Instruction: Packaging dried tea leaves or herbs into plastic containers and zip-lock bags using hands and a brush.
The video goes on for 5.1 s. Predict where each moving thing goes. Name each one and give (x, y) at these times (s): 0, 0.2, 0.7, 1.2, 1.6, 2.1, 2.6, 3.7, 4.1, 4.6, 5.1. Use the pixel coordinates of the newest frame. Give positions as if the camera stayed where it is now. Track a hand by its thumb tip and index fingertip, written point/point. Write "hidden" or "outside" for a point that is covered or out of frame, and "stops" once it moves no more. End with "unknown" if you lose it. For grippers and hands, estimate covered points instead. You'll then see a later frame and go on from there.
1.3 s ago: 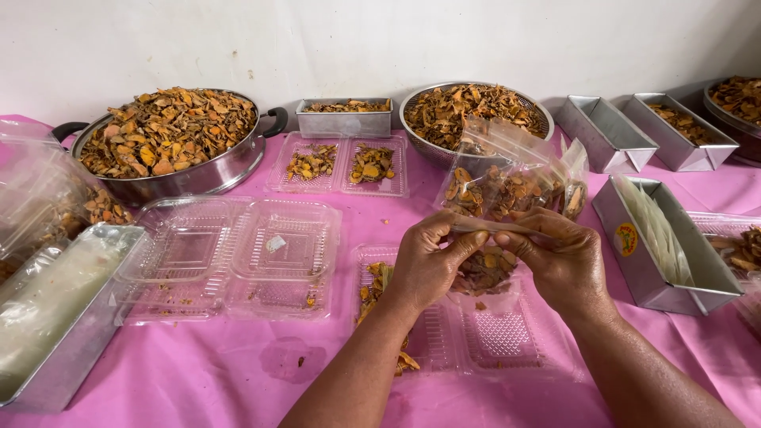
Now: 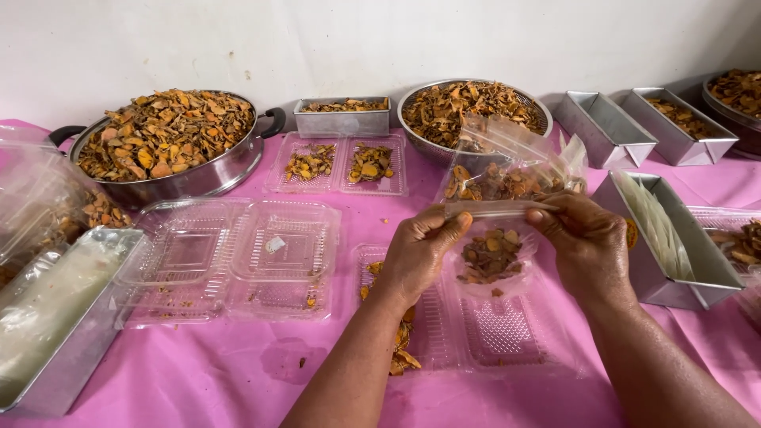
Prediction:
small zip-lock bag of dried herbs: (491, 250) (482, 241) (419, 187) (461, 187) (454, 189) (469, 205) (475, 167) (466, 193) stops
yellow-handled brush: hidden hidden (387, 333) (387, 333) (387, 333) (387, 333) (387, 333) (387, 333) (392, 343) (411, 335) (539, 253)
left hand: (466, 218)/(478, 213) (465, 203)/(476, 219) (365, 178)/(383, 171) (407, 201)/(420, 186) (467, 202)/(470, 194) (487, 230)/(489, 237) (443, 222)/(428, 169) (336, 352)/(378, 301) (331, 364)/(371, 328) (364, 321)/(388, 299) (404, 336)/(402, 333)
right hand: (528, 213)/(528, 205) (517, 209)/(514, 206) (506, 215)/(490, 219) (500, 223)/(505, 226) (497, 223)/(499, 226) (521, 216)/(518, 196) (491, 191)/(496, 192) (444, 297)/(397, 283) (415, 345)/(394, 346) (424, 348)/(403, 342) (517, 249)/(523, 238)

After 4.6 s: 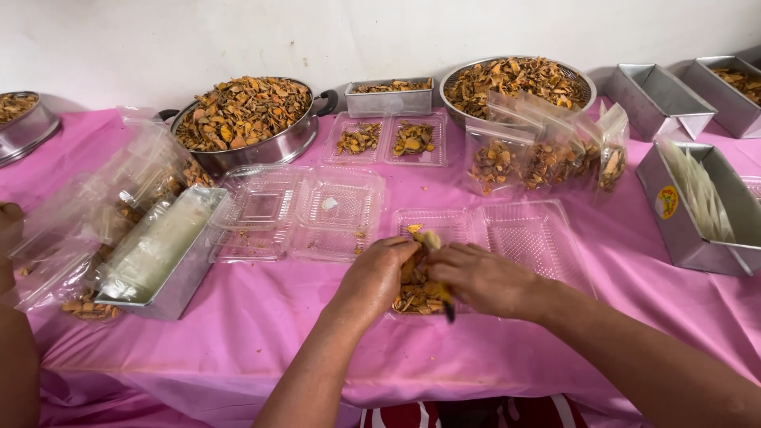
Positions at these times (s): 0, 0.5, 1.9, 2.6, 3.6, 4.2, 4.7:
yellow-handled brush: (440, 276) (555, 200) (552, 230) (628, 221) (615, 254) (546, 234) (558, 224)
left hand: (401, 265)/(422, 248) (437, 289)/(435, 287) (372, 317)/(369, 302) (422, 277)/(423, 273) (453, 266)/(462, 269) (439, 268)/(439, 263) (429, 252)/(446, 249)
right hand: (453, 293)/(434, 284) (539, 203)/(546, 193) (546, 237)/(545, 224) (610, 230)/(612, 221) (597, 256)/(595, 247) (527, 235)/(528, 229) (543, 227)/(541, 221)

